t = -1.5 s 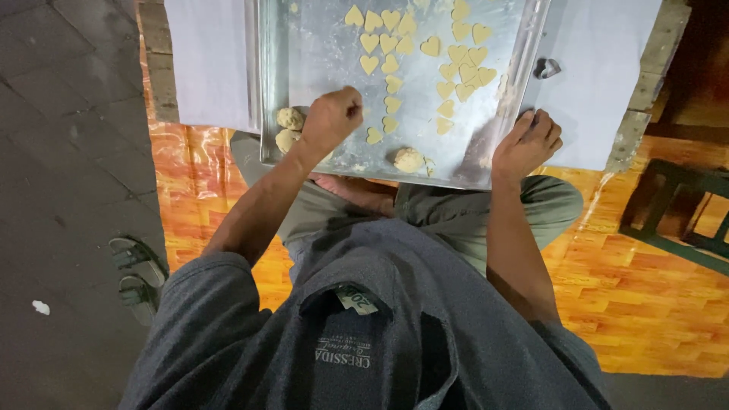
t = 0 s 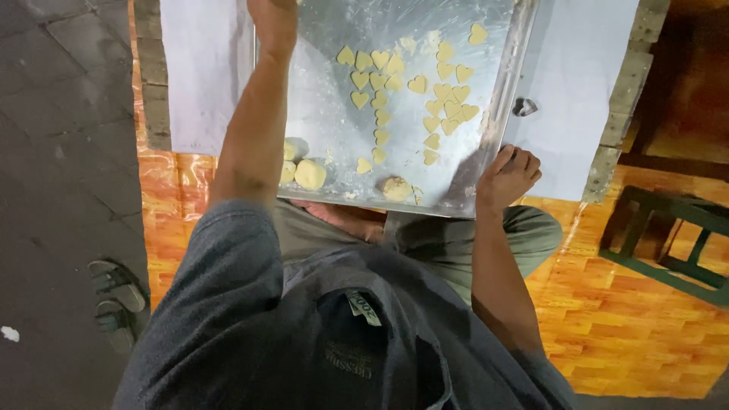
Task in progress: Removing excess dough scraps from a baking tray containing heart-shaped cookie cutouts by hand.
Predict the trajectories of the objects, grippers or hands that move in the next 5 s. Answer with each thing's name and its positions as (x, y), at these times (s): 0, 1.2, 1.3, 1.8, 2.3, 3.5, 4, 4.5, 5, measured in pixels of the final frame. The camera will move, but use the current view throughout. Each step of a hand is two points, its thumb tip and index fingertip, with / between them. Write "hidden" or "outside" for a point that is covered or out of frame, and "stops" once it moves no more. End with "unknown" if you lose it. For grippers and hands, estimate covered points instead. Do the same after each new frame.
heart-shaped dough cutout: (345, 56) (347, 56) (347, 52) (347, 57) (348, 56) outside hidden hidden hidden
left hand: (298, 4)/outside (341, 64)/(348, 47) (343, 62)/(346, 45) (339, 54)/(342, 48) (340, 55)/(343, 53) outside (348, 73)/(342, 60) (365, 170)/(363, 161) (362, 161)/(359, 160)

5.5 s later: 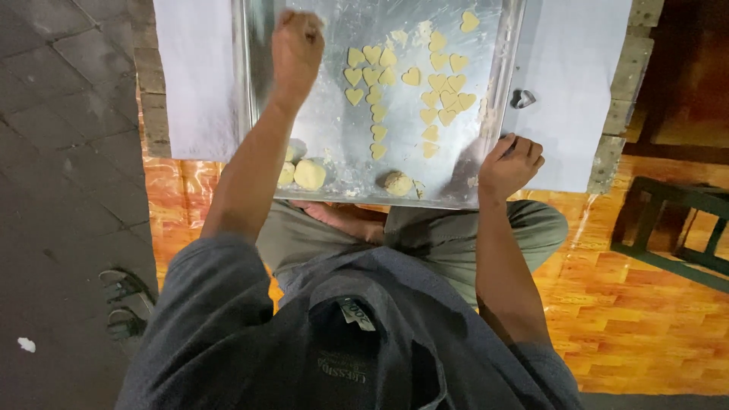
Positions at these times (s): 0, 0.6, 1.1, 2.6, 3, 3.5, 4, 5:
heart-shaped dough cutout: (317, 23) outside hidden hidden hidden hidden hidden outside
heart-shaped dough cutout: (354, 96) (354, 96) (354, 96) (352, 95) (353, 91) (338, 24) outside outside
left hand: (316, 39)/(319, 29) (321, 5)/outside unknown

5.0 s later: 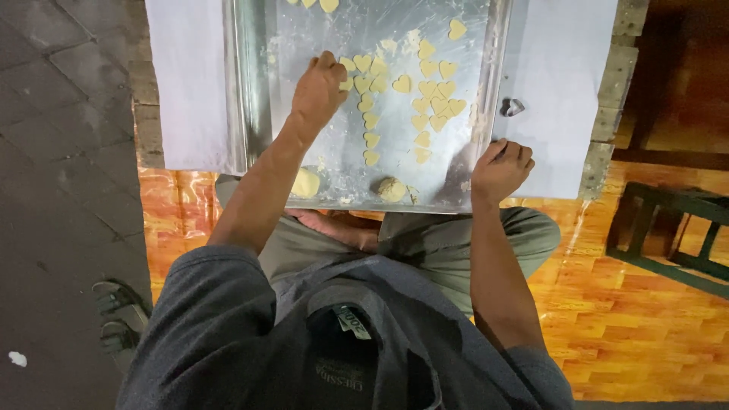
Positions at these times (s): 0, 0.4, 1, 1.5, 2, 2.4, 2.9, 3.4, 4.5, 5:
heart-shaped dough cutout: (346, 83) (345, 85) (329, 4) (330, 1) outside hidden hidden hidden hidden hidden
left hand: (338, 91)/(341, 81) (337, 93)/(339, 92) (335, 5)/(330, 1) (321, 12)/outside (339, 29)/(340, 1) (343, 10)/(344, 1) (318, 107)/(286, 86) (288, 106)/(258, 96) stops
right hand: (501, 142)/(500, 144) (502, 142)/(501, 144) (502, 142)/(498, 145) (501, 143)/(499, 144) (502, 141)/(498, 143) (501, 143)/(498, 144) (502, 148)/(500, 150) (419, 165)/(426, 148) (409, 146)/(408, 132) (408, 151)/(411, 133)

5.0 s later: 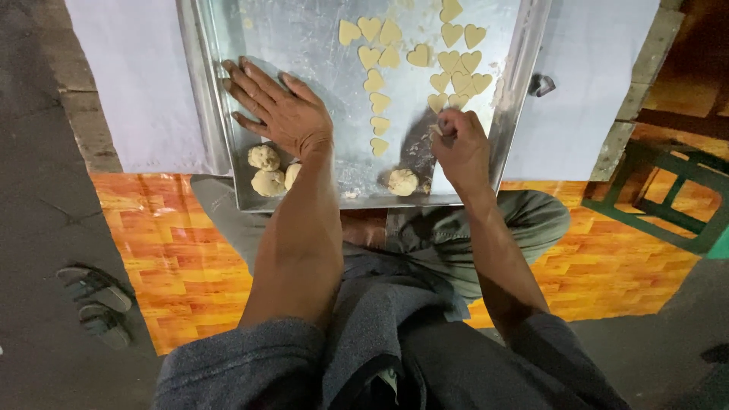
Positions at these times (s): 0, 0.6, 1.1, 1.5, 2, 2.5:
heart-shaped dough cutout: (436, 128) (428, 103) outside outside outside outside
right hand: (435, 138)/(441, 119) (425, 103)/(435, 98) outside outside outside (375, 42)/(375, 15)

